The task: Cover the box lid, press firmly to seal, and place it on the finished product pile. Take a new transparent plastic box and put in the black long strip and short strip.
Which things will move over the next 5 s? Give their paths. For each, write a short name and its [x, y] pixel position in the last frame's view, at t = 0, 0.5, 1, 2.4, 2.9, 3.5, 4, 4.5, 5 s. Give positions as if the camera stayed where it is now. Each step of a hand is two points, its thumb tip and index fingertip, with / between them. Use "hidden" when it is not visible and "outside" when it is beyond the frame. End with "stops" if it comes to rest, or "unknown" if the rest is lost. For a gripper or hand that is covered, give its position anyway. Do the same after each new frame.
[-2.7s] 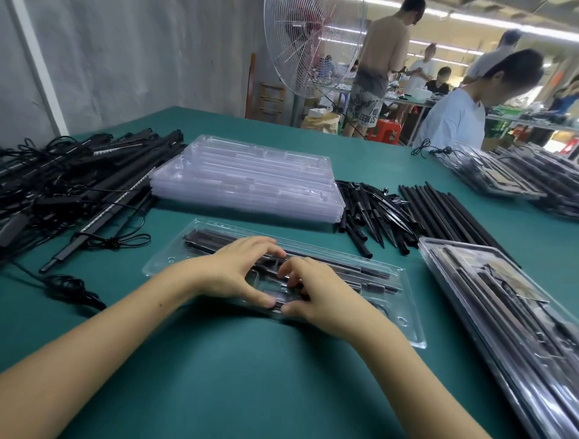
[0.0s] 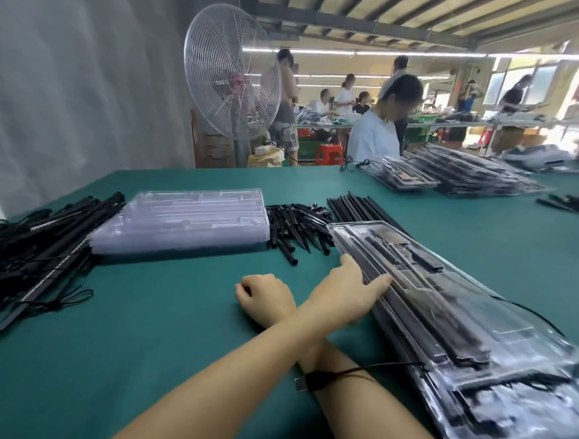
clear plastic box filled with black parts: [432, 290] [426, 276] stops
left hand: [387, 275]/[353, 278] [397, 407]/[385, 403] [460, 297]/[466, 315] [232, 225]/[231, 232] [249, 220]/[246, 225] [247, 217]/[243, 226] [245, 213]/[243, 226] [245, 210]/[247, 210] [237, 198]/[240, 200]

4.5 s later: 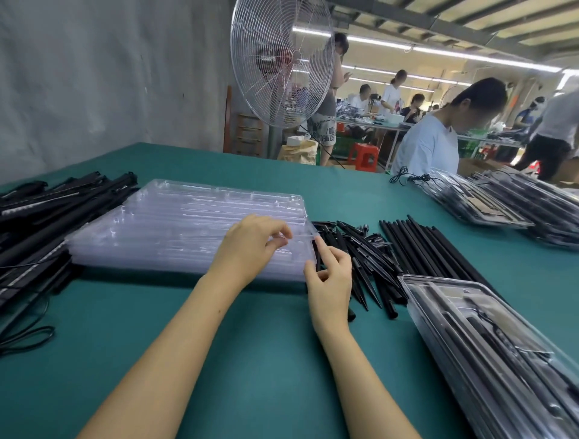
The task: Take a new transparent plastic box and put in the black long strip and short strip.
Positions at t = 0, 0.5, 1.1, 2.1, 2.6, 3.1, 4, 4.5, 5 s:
clear hinged plastic box: [192, 237] [194, 228] [187, 197] [193, 207] [189, 214] [234, 208] [238, 291] [234, 304] [238, 301]
left hand: [287, 236]/[290, 235] [280, 218]/[283, 221] [258, 182]/[264, 175] [274, 217]/[283, 222] [293, 227]/[295, 229] [304, 233]/[282, 237] [105, 290]/[100, 249] [103, 326]/[128, 289] [109, 319]/[114, 323]
right hand: [309, 259]/[316, 233] [277, 265]/[290, 252] [271, 250]/[291, 254] unknown

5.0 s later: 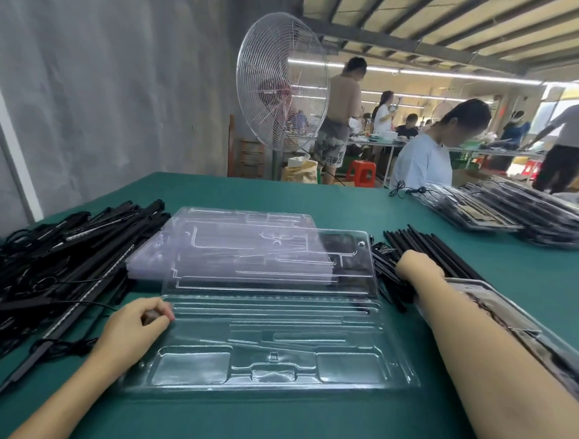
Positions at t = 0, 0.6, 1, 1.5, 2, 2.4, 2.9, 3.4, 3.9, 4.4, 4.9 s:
clear hinged plastic box: [270, 303] [271, 304] [274, 304] [273, 303] [266, 298] [267, 302] [267, 302] [267, 302] [267, 304] [259, 310] [251, 313]
long black strip: hidden hidden hidden [409, 191] [307, 231] [308, 258] [263, 294] [266, 301] [266, 302] [264, 308] [255, 310]
left hand: [163, 322]/[171, 325] [165, 325]/[177, 318] [166, 324]/[175, 326] [165, 323]/[175, 321] [161, 312]/[164, 318] [220, 287]/[229, 288] [201, 301]/[206, 294] [188, 303]/[190, 291] [184, 292]/[183, 290] [172, 293]/[155, 284] [156, 301]/[151, 293]
right hand: [410, 271]/[409, 271] [421, 268]/[419, 277] [420, 273]/[423, 281] [412, 222]/[425, 213] [267, 278]/[267, 269] [230, 287]/[223, 281] [330, 275]/[331, 280] [367, 290]/[364, 293] [347, 295]/[375, 292] [370, 303]/[378, 304] [356, 299]/[362, 304]

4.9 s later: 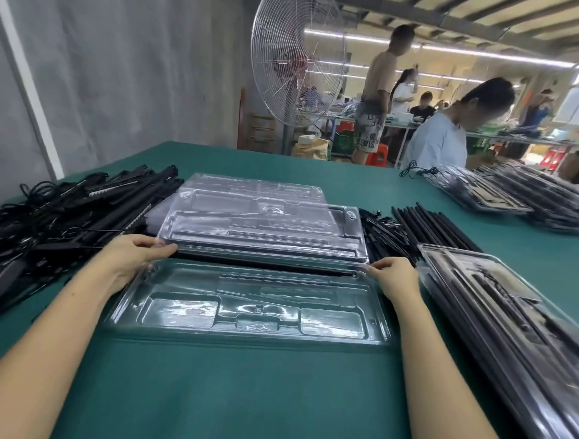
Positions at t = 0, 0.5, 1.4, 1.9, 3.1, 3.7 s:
clear hinged plastic box: [262, 267] [261, 268] [276, 267] [278, 267] [272, 280] [272, 278]
long black strip: [267, 263] [263, 267] [271, 286] stops
short pointed black strip: hidden hidden [315, 288] [321, 295] [322, 312] [322, 312]
left hand: [174, 253]/[169, 246] [180, 258]/[166, 248] [205, 253]/[185, 246] [205, 255]/[186, 247] [189, 250]/[172, 266] [139, 238]/[115, 229]
right hand: [360, 264]/[366, 270] [364, 272]/[371, 280] [341, 283]/[343, 278] [342, 292]/[337, 290] [327, 263]/[326, 270] [323, 265]/[325, 271]

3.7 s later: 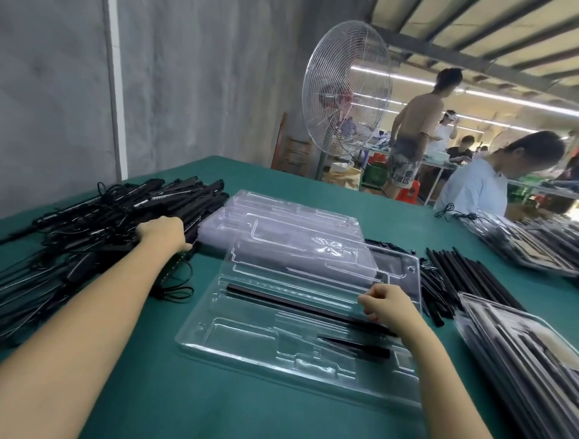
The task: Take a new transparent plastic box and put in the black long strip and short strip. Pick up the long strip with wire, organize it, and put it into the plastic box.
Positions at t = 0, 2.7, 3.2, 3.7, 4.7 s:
clear hinged plastic box: [312, 303] [326, 310] stops
black light strip with wire: [167, 240] [546, 49] [498, 121] [468, 165] [370, 238]
black cable with inline controller: hidden [421, 90] [205, 271] [151, 248] [145, 254]
left hand: [190, 244]/[170, 233] [399, 96]/[410, 109] [206, 264]/[210, 253] [144, 239]/[142, 239] [303, 235]/[302, 243]
right hand: [360, 298]/[362, 305] [490, 56]/[493, 65] unknown

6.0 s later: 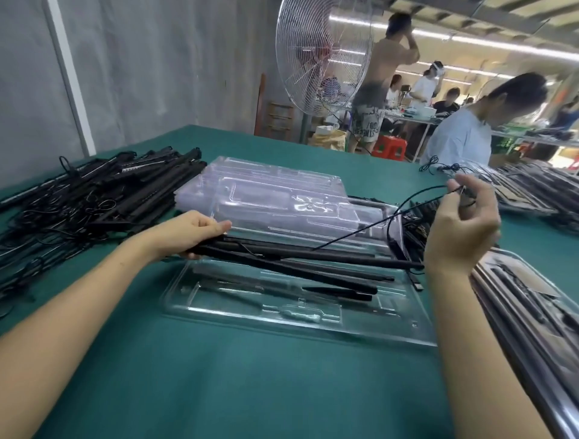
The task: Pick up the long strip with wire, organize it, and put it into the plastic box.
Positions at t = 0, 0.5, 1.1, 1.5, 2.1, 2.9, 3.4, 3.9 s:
black light strip with wire: [294, 258] [292, 274] [299, 275] [305, 276] [313, 276] [312, 271] [319, 255] [322, 250]
left hand: [233, 222]/[215, 248] [239, 243]/[213, 248] [233, 267]/[247, 250] [248, 259]/[258, 245] [273, 273]/[275, 254] [253, 276]/[255, 248] [248, 267]/[254, 242] [248, 265]/[248, 251]
right hand: [456, 195]/[457, 176] [409, 220]/[406, 215] [444, 212]/[425, 228] [447, 199]/[427, 220] [438, 172]/[430, 170] [444, 184]/[437, 166] [440, 232]/[435, 233] [478, 207]/[470, 218]

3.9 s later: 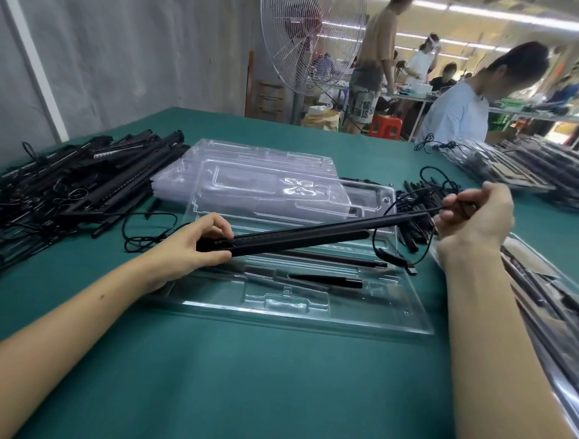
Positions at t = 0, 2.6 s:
black light strip with wire: [309, 235] [291, 267]

